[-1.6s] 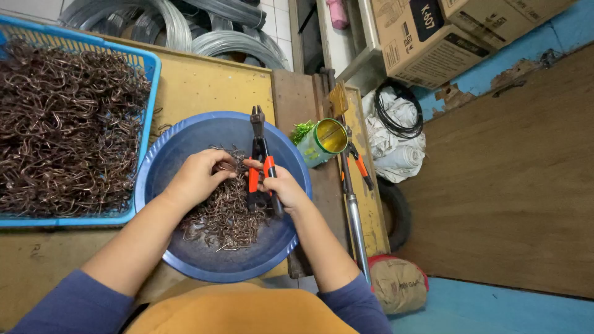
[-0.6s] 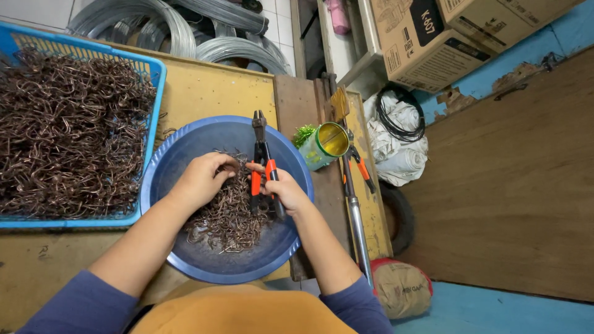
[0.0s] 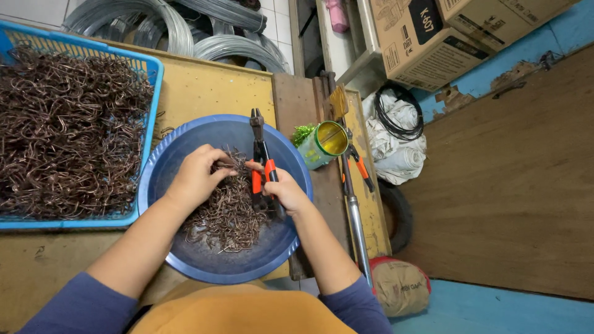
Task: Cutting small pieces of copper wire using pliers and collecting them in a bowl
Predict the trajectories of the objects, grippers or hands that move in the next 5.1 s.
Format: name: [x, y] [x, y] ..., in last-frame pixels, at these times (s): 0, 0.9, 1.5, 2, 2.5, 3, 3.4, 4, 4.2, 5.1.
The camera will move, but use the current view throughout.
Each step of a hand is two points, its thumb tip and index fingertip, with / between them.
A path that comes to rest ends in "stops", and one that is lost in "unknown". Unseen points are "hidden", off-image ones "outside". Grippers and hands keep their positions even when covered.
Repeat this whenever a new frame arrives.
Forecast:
orange and black cutting pliers: [261, 158] [254, 172] [253, 173] [253, 174] stops
small bent copper wire piece: [233, 167] [223, 146] [224, 151] [224, 151] [226, 153] [226, 154] [226, 153] stops
left hand: [231, 171]/[231, 163] [217, 147]/[219, 151] [218, 149]/[219, 154] stops
right hand: [264, 193]/[250, 163] [258, 212]/[247, 178] [257, 212]/[250, 181] [257, 212]/[252, 185] [256, 212]/[246, 186] [256, 213]/[247, 192] [255, 213]/[248, 204] [255, 212]/[250, 203] [255, 212]/[251, 203] [256, 212]/[257, 201]

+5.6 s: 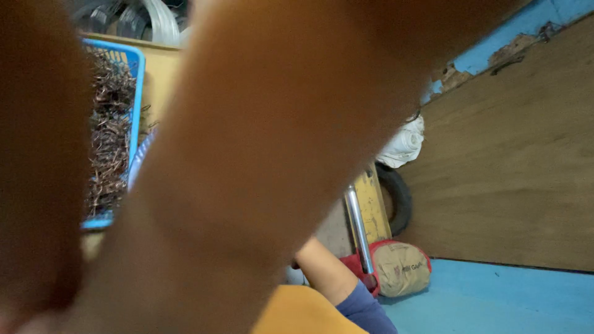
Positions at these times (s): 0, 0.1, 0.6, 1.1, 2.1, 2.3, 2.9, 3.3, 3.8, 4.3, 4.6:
left hand: [216, 151]/[218, 154] [218, 157]/[220, 160] [216, 157]/[217, 159] [213, 141]/[215, 146] stops

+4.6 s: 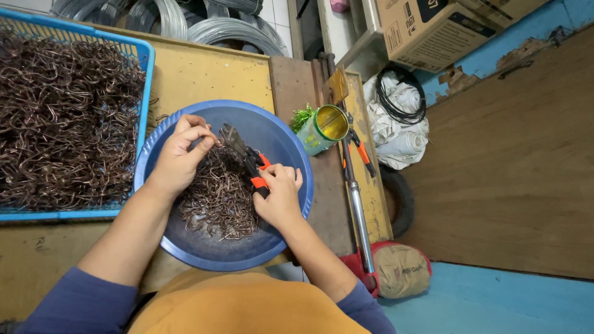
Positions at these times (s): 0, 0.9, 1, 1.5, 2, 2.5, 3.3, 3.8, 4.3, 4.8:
orange and black cutting pliers: [251, 161] [256, 162] [255, 162] [251, 166] [248, 167] [248, 168] [259, 166] [267, 158] stops
left hand: [212, 137]/[215, 145] [212, 138]/[215, 145] [215, 139]/[217, 145] [212, 138]/[213, 144] [209, 135]/[212, 143] [208, 135]/[211, 142] [210, 137]/[213, 144] [207, 135]/[212, 143] [229, 149]/[225, 121] [190, 123]/[178, 95]
right hand: [260, 194]/[259, 176] [257, 194]/[275, 157] [256, 194]/[267, 157] [254, 192]/[257, 168] [253, 194]/[255, 176] [253, 194]/[256, 179] [255, 189]/[262, 178] [260, 184]/[264, 155] [263, 182]/[272, 153] [260, 181]/[269, 151]

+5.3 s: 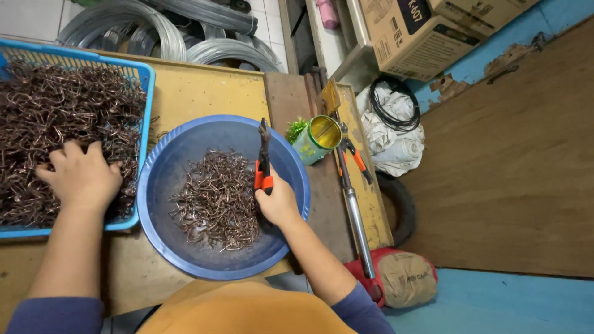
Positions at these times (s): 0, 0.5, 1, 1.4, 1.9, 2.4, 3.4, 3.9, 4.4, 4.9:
orange and black cutting pliers: [264, 165] [262, 165] [260, 166] [258, 168] [260, 166] [263, 168] [268, 165] [260, 176] [248, 176] [246, 177]
small bent copper wire piece: hidden hidden hidden hidden [117, 153] [115, 154] [158, 156] [215, 174] [221, 169] [219, 168]
left hand: [117, 165]/[98, 149] [131, 164]/[110, 160] [133, 171]/[121, 163] [121, 161]/[115, 156] [113, 156]/[109, 145] [101, 158]/[114, 143] [158, 159]/[157, 152] [213, 177]/[212, 173] [216, 176]/[216, 173] [218, 181]/[216, 181]
right hand: [261, 191]/[260, 157] [260, 191]/[263, 155] [258, 193]/[265, 157] [257, 195]/[264, 158] [259, 193]/[263, 157] [259, 194]/[266, 158] [266, 197]/[251, 176] [263, 203]/[249, 172] [256, 207]/[254, 188] [257, 207]/[253, 188]

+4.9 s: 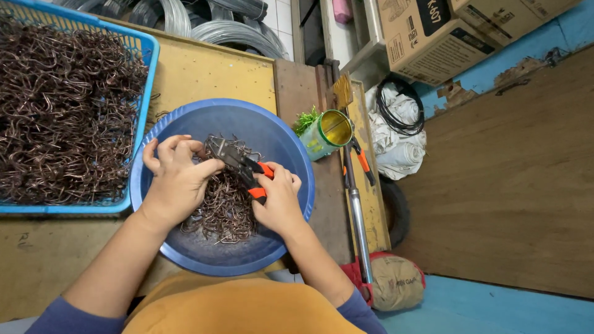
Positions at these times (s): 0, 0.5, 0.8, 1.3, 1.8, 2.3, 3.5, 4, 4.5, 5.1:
orange and black cutting pliers: [248, 168] [249, 168] [249, 168] [250, 168] [250, 169] [248, 169] [257, 163] [259, 161] [243, 173] [238, 177]
small bent copper wire piece: [221, 156] [215, 160] [214, 158] [210, 157] [208, 153] [207, 152] [234, 166] [219, 139] [210, 143] [209, 148]
left hand: [219, 170]/[216, 170] [215, 165]/[194, 152] [215, 164]/[208, 166] [211, 160]/[196, 153] [204, 154]/[206, 158] [201, 146]/[214, 154] [220, 179]/[235, 162] [208, 142]/[205, 138] [199, 142]/[195, 142] [207, 142]/[201, 140]
right hand: [257, 201]/[254, 180] [257, 197]/[257, 183] [257, 198]/[259, 191] [257, 199]/[261, 194] [258, 198]/[260, 194] [258, 202]/[254, 183] [261, 194]/[258, 177] [260, 193]/[258, 177] [255, 207]/[246, 185] [255, 208]/[245, 188]

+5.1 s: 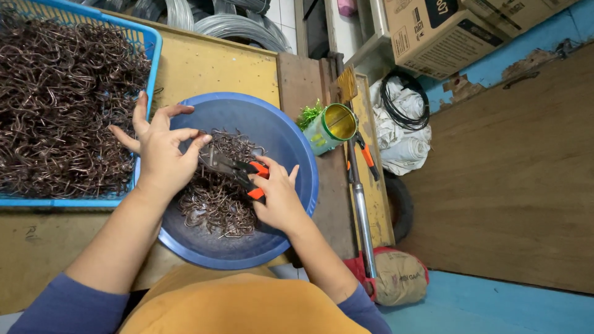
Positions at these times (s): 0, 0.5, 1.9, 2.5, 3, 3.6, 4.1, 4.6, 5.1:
right hand: [258, 202]/[248, 182] [258, 202]/[248, 183] [257, 201]/[248, 182] [257, 200]/[250, 185] [254, 196]/[247, 182] [257, 198]/[253, 183] [252, 200]/[255, 167] [250, 199]/[249, 179] [247, 198]/[247, 178]

